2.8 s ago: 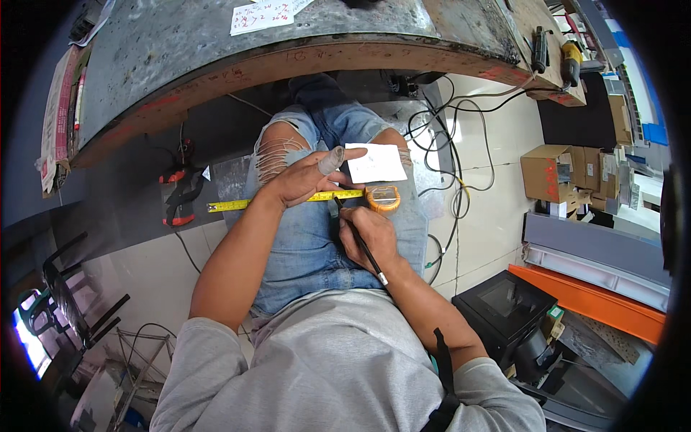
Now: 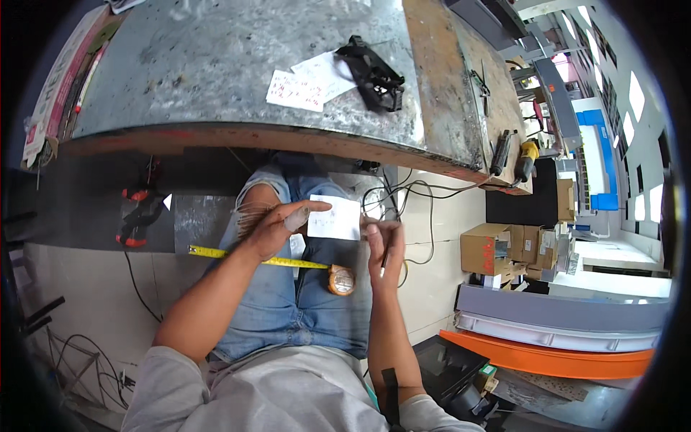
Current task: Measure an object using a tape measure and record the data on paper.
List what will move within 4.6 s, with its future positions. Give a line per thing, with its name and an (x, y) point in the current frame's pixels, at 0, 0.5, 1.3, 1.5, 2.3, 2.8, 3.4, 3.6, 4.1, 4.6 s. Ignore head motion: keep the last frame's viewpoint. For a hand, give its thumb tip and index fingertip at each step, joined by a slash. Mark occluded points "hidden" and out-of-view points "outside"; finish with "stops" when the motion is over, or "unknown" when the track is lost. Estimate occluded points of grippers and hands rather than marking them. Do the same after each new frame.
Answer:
black pencil with white end: (387, 252) (364, 242) (364, 233) (367, 231) (368, 228) (385, 262) (316, 312) stops
left hand: (303, 213)/(329, 211) (315, 213)/(324, 207) (309, 207)/(318, 208) (309, 204)/(318, 207) (314, 208)/(322, 210) (309, 199)/(323, 208) stops
right hand: (372, 227)/(380, 225) (347, 221)/(359, 223) (354, 216)/(362, 215) (355, 216)/(363, 215) (354, 217)/(361, 216) (385, 231)/(381, 222) (303, 297)/(303, 283) (305, 296)/(304, 282) stops

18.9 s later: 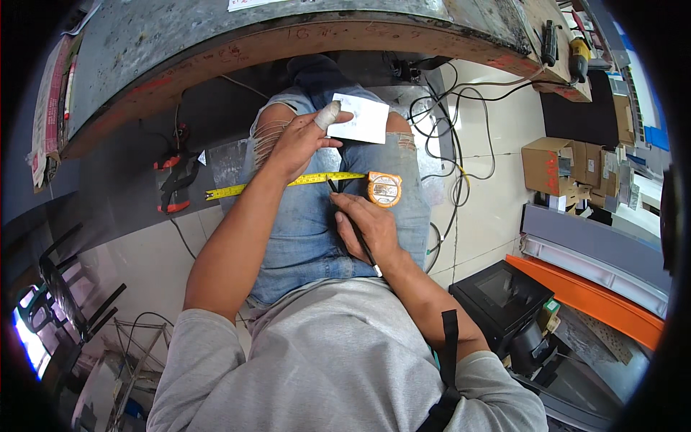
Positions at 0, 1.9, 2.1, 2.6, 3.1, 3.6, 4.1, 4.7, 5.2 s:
black pencil with white end: hidden (357, 229) (357, 229) (357, 229) (357, 229) (356, 229) (357, 229) (415, 167) (403, 135)

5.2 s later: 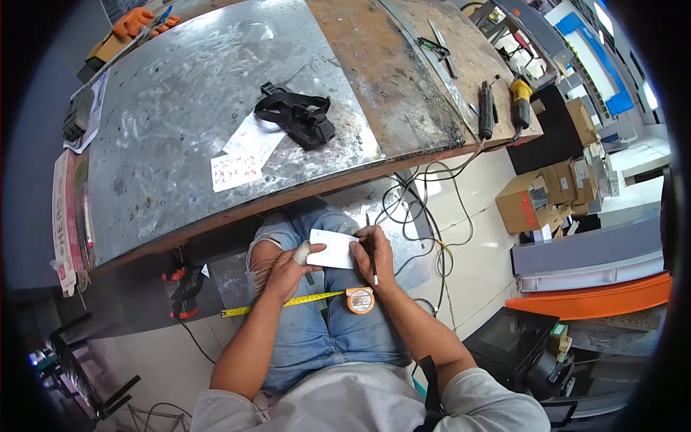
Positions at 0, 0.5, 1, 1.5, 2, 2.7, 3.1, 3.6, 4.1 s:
left hand: (304, 245)/(324, 250) (296, 238)/(315, 240) (299, 238)/(317, 243) (298, 240)/(309, 238) (294, 238)/(309, 234) (292, 237)/(309, 234) stops

